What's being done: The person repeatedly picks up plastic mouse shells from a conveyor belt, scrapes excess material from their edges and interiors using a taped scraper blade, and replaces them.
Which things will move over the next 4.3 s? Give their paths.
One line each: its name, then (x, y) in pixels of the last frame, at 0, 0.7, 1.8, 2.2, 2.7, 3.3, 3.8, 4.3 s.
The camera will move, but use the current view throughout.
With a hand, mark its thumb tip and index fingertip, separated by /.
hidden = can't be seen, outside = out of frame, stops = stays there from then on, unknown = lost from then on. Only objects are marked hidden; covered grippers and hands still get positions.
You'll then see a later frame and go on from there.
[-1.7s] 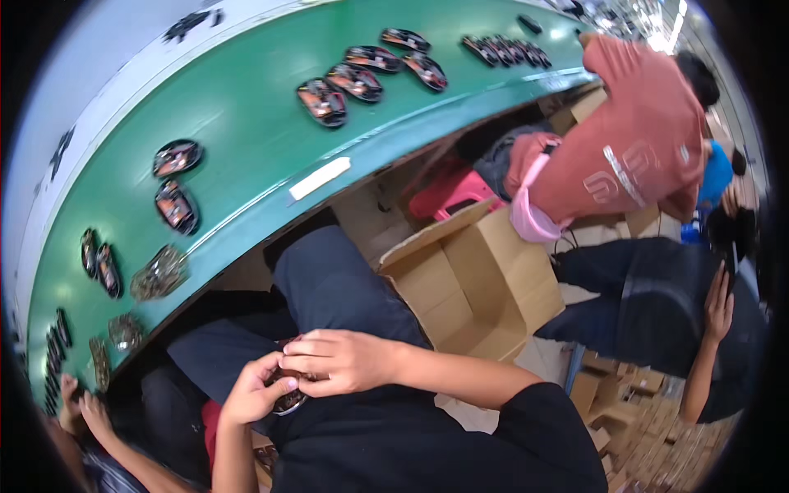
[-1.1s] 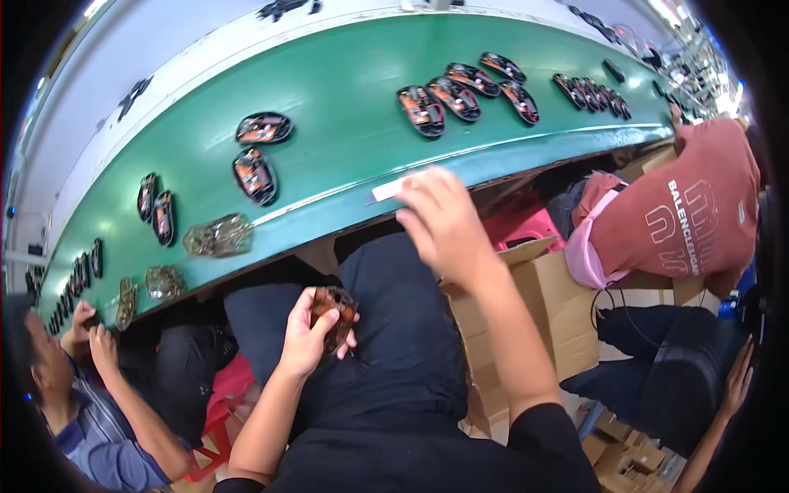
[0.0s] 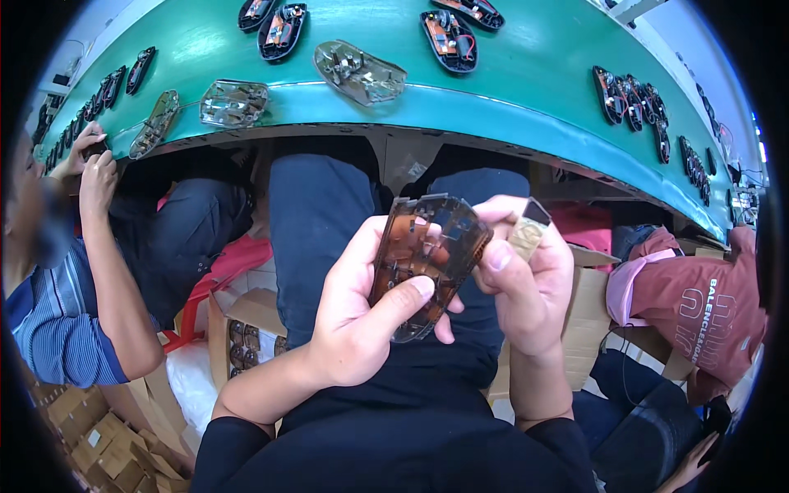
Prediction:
smoky translucent mouse shell: (425, 261) (402, 289) (288, 297) (347, 255) (383, 233) (346, 252) (329, 238) (305, 240)
taped scraper blade: (526, 234) (500, 313) (374, 405) (426, 339) (477, 251) (392, 120) (398, 112) (419, 140)
smoky translucent mouse shell: (359, 73) (359, 73) (359, 73) (359, 73) (359, 73) (372, 59) (373, 54) (362, 82)
left hand: (420, 283)/(425, 222) (398, 286)/(382, 254) (263, 291)/(354, 313) (338, 248)/(376, 233) (394, 289)/(348, 185) (339, 228)/(336, 215) (319, 219)/(326, 199) (283, 220)/(302, 198)
right hand: (493, 249)/(491, 213) (427, 313)/(445, 272) (363, 373)/(351, 364) (359, 364)/(399, 286) (435, 234)/(454, 193) (386, 119)/(387, 100) (387, 99)/(390, 75) (403, 124)/(395, 102)

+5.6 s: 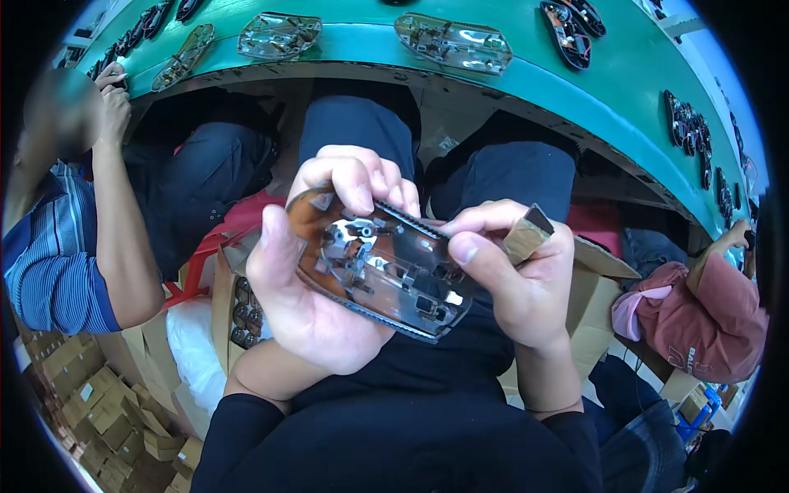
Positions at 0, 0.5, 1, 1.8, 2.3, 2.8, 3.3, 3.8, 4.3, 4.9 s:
smoky translucent mouse shell: (380, 265) (395, 262) (368, 239) (376, 290) (371, 247) (374, 251) (390, 251) (398, 259) (420, 267) (418, 272)
taped scraper blade: (524, 239) (499, 240) (533, 249) (459, 323) (464, 299) (449, 282) (450, 285) (445, 274) (461, 277) (469, 276)
left hand: (239, 207)/(350, 207) (325, 171)/(406, 193) (219, 198)/(348, 169) (199, 361)/(349, 230) (192, 233)/(353, 166) (198, 239)/(369, 175) (192, 240)/(394, 179) (234, 214)/(384, 186) (258, 340)/(397, 212) (286, 389)/(391, 230)
right hand: (454, 238)/(448, 231) (437, 247)/(445, 246) (514, 253)/(522, 213) (434, 354)/(469, 306) (450, 304)/(456, 281) (456, 295)/(450, 273) (459, 308)/(453, 283) (452, 282)/(450, 267) (475, 284)/(461, 266) (471, 276)/(458, 258)

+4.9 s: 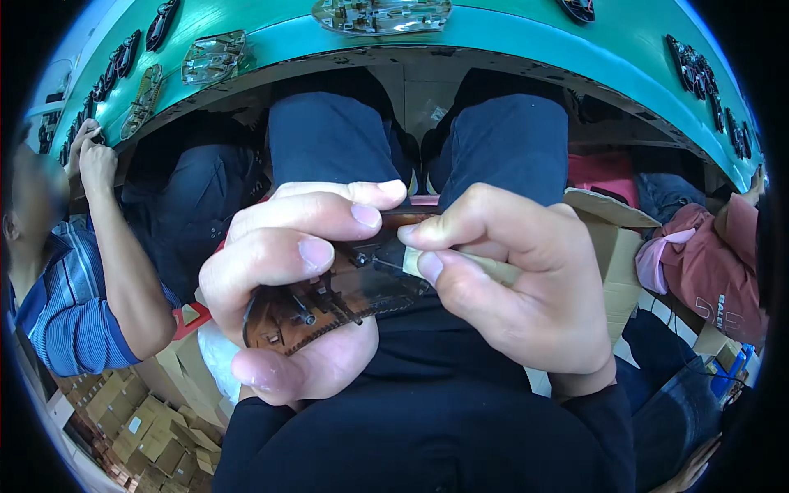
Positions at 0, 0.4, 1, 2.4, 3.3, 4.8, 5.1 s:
smoky translucent mouse shell: (339, 286) (304, 239) (291, 263) (308, 276) (378, 237) (374, 194) (338, 224)
taped scraper blade: (438, 266) (477, 268) (505, 268) (540, 261) (508, 269) (494, 188) (495, 226)
left hand: (228, 412)/(299, 247) (162, 282)/(254, 188) (128, 317)/(220, 217) (151, 260)/(263, 184) (301, 128)/(389, 139) (217, 179)/(335, 106) (181, 204)/(328, 129)
right hand: (441, 265)/(421, 248) (463, 277)/(451, 244) (528, 275)/(495, 240) (452, 269)/(506, 278) (431, 321)/(429, 229) (454, 186)/(466, 213) (448, 239)/(467, 226)

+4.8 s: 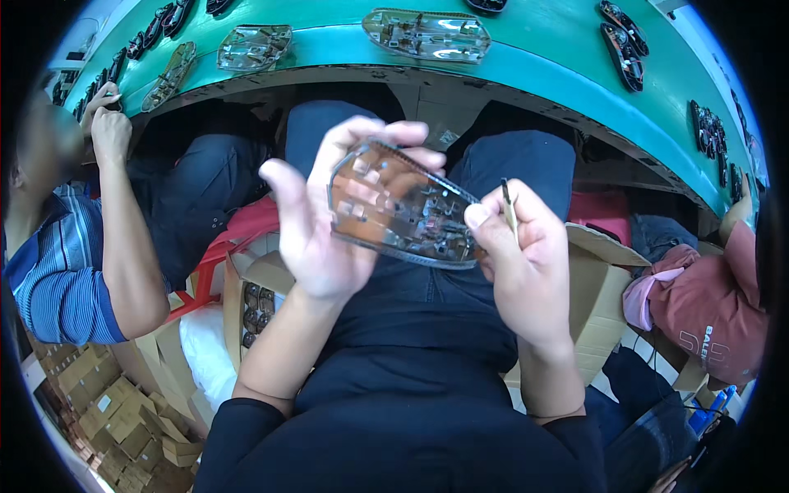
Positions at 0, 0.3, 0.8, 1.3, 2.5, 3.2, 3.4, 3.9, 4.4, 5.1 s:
smoky translucent mouse shell: (404, 206) (379, 228) (358, 268) (364, 267) (374, 256) (385, 256) (382, 257) (377, 257) (368, 243) (409, 259)
taped scraper blade: (510, 214) (511, 248) (446, 291) (424, 278) (416, 271) (411, 267) (408, 272) (402, 268) (403, 255) (499, 198)
left hand: (252, 166)/(379, 117) (218, 182)/(381, 138) (194, 313)/(393, 161) (185, 288)/(407, 170) (203, 246)/(408, 170) (208, 253)/(388, 171) (204, 260)/(379, 177) (213, 245)/(377, 183) (216, 216)/(373, 157) (356, 128)/(469, 189)
right hand: (475, 209)/(483, 234) (469, 255)/(484, 245) (432, 297)/(449, 262) (425, 287)/(435, 257) (420, 285)/(426, 254) (430, 276)/(427, 243) (431, 282)/(420, 246) (425, 275)/(414, 236) (429, 262)/(417, 233) (459, 214)/(461, 220)

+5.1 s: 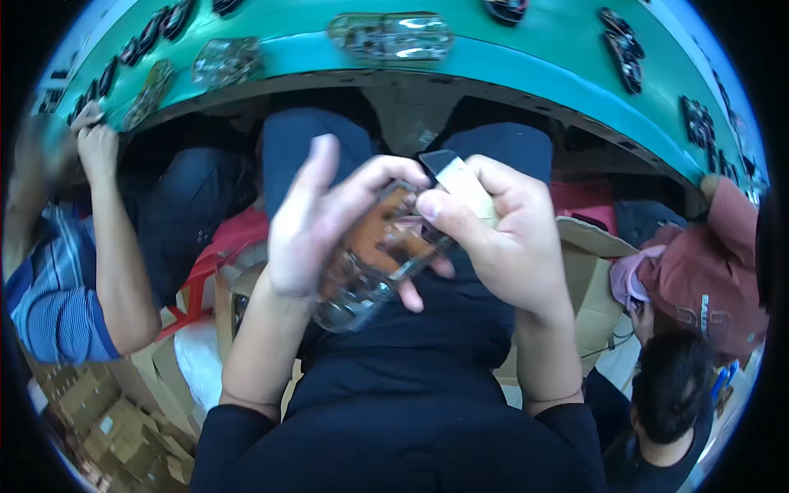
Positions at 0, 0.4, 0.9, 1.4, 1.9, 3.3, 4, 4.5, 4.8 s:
smoky translucent mouse shell: (378, 255) (391, 183) (372, 192) (463, 238) (478, 236) (416, 227) (431, 254) (436, 258) (430, 259)
taped scraper blade: (461, 187) (456, 186) (465, 227) (475, 280) (487, 288) (458, 268) (463, 292) (463, 298) (457, 303)
left hand: (317, 134)/(432, 182) (315, 167)/(349, 104) (201, 186)/(335, 109) (282, 302)/(453, 184) (312, 304)/(464, 202) (258, 228)/(372, 176) (273, 308)/(403, 223) (279, 319)/(410, 237) (268, 312)/(397, 245)
right hand: (423, 206)/(427, 212) (436, 180)/(436, 206) (452, 254)/(450, 238) (471, 297)/(496, 268) (477, 310)/(502, 276) (445, 292)/(475, 269) (452, 317)/(476, 291) (460, 322)/(483, 303) (456, 331)/(477, 306)

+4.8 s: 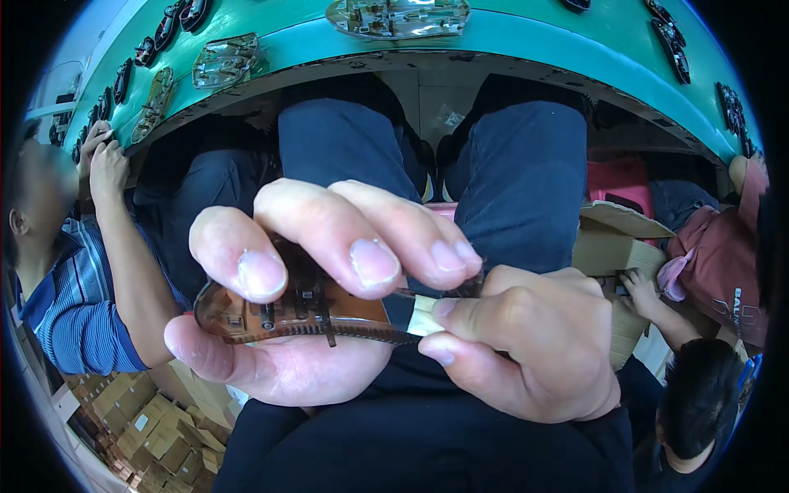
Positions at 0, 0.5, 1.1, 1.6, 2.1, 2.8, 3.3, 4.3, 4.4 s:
smoky translucent mouse shell: (333, 293) (334, 300) (334, 276) (338, 259) (340, 254) (309, 292) (325, 310) (331, 306) (330, 288)
taped scraper blade: (434, 318) (432, 318) (416, 295) (423, 286) (423, 284) (568, 293) (474, 388) (429, 354) (433, 356)
left hand: (175, 343)/(267, 287) (170, 366)/(261, 296) (170, 310)/(265, 247) (174, 269)/(258, 219) (185, 240)/(269, 206) (168, 295)/(259, 239) (181, 330)/(290, 285) (184, 313)/(304, 263) (187, 253)/(295, 221)
right hand: (432, 349)/(457, 322) (431, 345)/(452, 320) (422, 330)/(434, 300) (431, 315)/(434, 293) (432, 316)/(432, 296) (503, 315)/(570, 259) (460, 365)/(441, 317) (428, 358)/(399, 299) (423, 354)/(402, 299)

